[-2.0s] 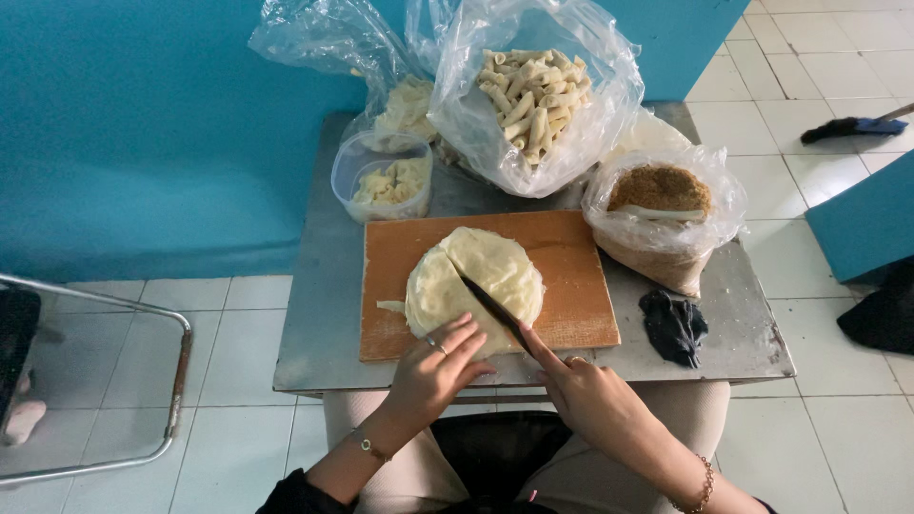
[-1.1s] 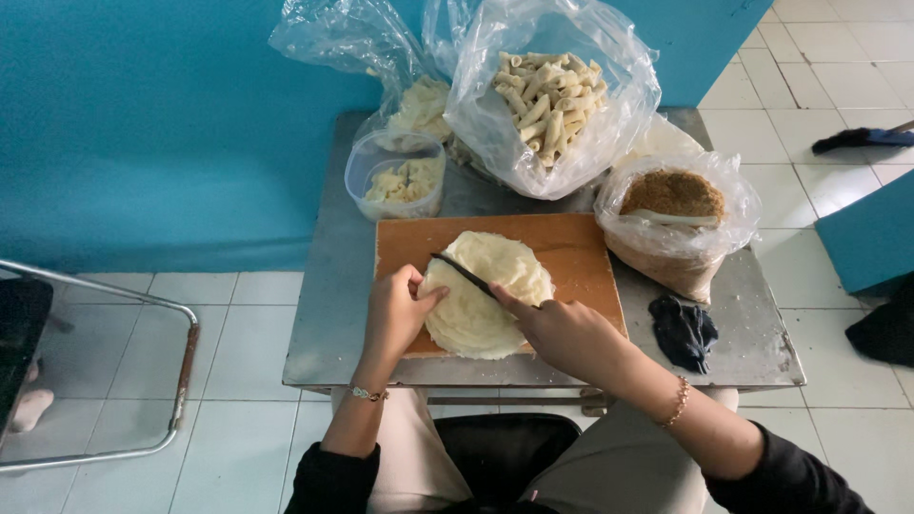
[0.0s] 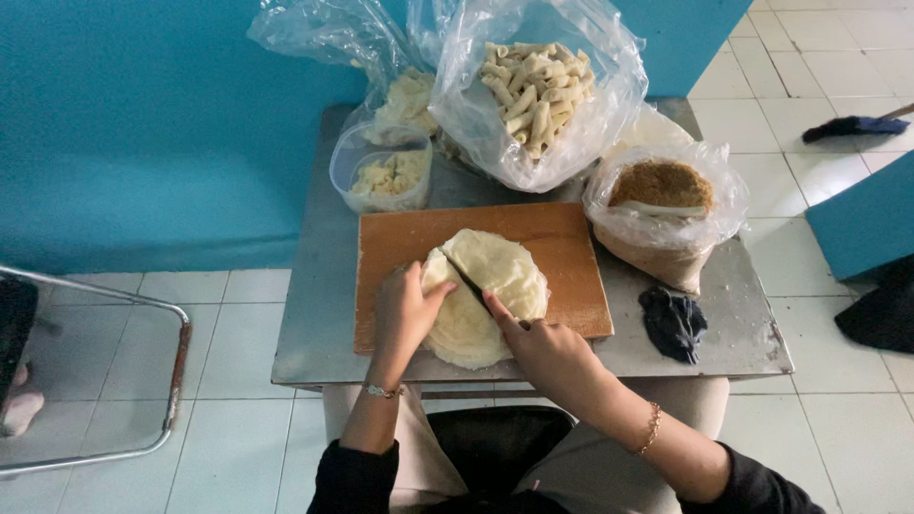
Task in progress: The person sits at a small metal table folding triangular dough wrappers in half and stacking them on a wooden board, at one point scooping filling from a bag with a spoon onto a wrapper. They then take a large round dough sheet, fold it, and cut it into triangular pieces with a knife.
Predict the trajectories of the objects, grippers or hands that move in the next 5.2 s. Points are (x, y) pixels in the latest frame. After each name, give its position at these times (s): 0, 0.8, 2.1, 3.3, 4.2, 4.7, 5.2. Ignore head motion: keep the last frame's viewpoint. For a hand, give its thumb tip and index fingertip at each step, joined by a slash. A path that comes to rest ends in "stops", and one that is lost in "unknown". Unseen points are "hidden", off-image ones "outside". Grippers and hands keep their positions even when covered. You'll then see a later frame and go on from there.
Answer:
black-bladed kitchen knife: (483, 297) (486, 299) (517, 330) (618, 213) (606, 246) (598, 249) (619, 259)
stack of pale dough sheets: (484, 297) (488, 309) (444, 297) (444, 297) (444, 297) (444, 297) (489, 305)
half-round stack of dough sheets: hidden hidden (432, 361) (550, 311) (528, 281) (522, 283) (521, 284)
left hand: (458, 285)/(430, 280) (459, 277)/(436, 273) (419, 321)/(422, 315) (535, 318)/(531, 292) (498, 244)/(481, 254) (489, 240)/(472, 244) (491, 263)/(453, 260)
right hand: (528, 347)/(496, 292) (520, 359)/(503, 299) (515, 392)/(505, 335) (568, 317)/(589, 270) (541, 311)/(563, 300) (536, 312)/(554, 312) (550, 320)/(580, 298)

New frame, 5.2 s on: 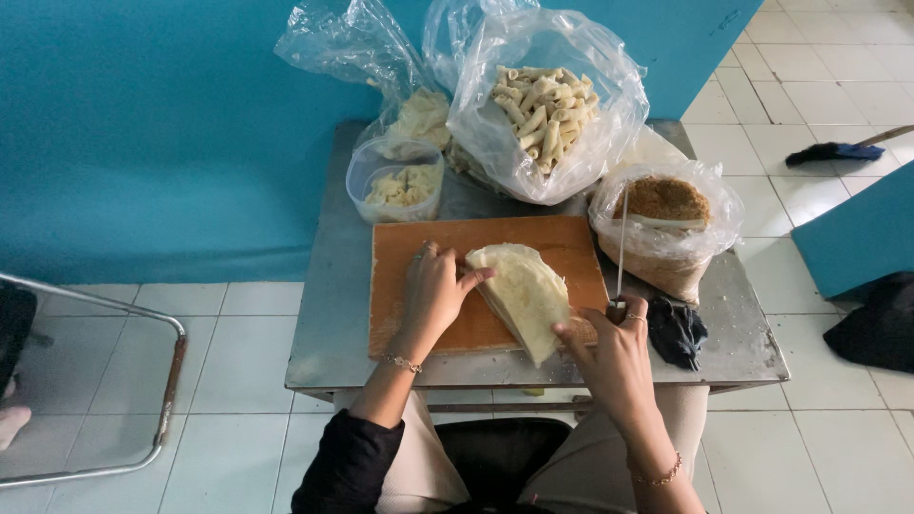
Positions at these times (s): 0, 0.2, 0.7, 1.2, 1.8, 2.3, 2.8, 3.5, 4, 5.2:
black-bladed kitchen knife: (620, 271) (599, 270) (684, 250) (576, 337) (527, 321) (510, 309) (499, 299) (507, 306) (484, 282) (503, 305)
stack of pale dough sheets: (517, 300) (522, 301) (545, 309) (497, 303) (491, 303) (492, 300) (489, 294) (488, 297) (481, 287) (485, 286)
left hand: (495, 275)/(457, 272) (509, 271)/(463, 257) (520, 280)/(488, 224) (514, 271)/(531, 231) (479, 313)/(531, 283) (469, 321)/(526, 289) (469, 326)/(530, 293) (464, 309)/(524, 275) stops
right hand: (554, 330)/(582, 308) (547, 328)/(571, 313) (576, 319)/(614, 271) (589, 394)/(593, 325) (549, 371)/(533, 307) (537, 362)/(522, 296) (530, 365)/(515, 296) (538, 367)/(530, 304) (518, 344)/(502, 287) (536, 370)/(521, 306)

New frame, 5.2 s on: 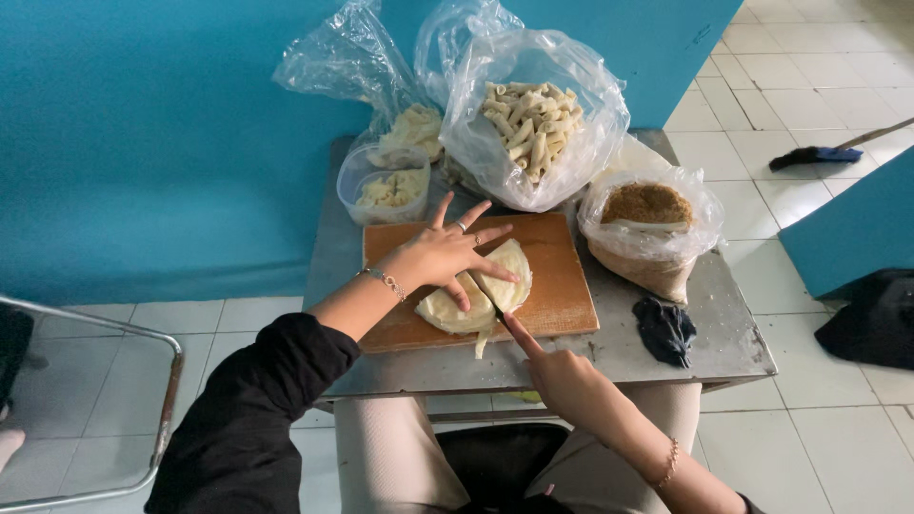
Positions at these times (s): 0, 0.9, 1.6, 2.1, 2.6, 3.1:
black-bladed kitchen knife: (498, 311) (559, 371) (492, 309) (490, 311) (551, 365) (606, 346)
stack of pale dough sheets: (480, 293) (485, 285) (476, 290) (480, 286) (504, 277) (504, 277)
triangular stack of dough wrappers: hidden (464, 299) (451, 306) (455, 302) (432, 303) (500, 266)
left hand: (457, 317)/(515, 279) (471, 306)/(439, 285) (460, 314)/(433, 285) (461, 311)/(434, 283) (431, 308)/(426, 275) (504, 252)/(476, 260)
right hand: (533, 374)/(516, 312) (597, 431)/(569, 353) (516, 360)/(502, 300) (518, 368)/(507, 307) (581, 401)/(555, 341) (612, 384)/(611, 317)

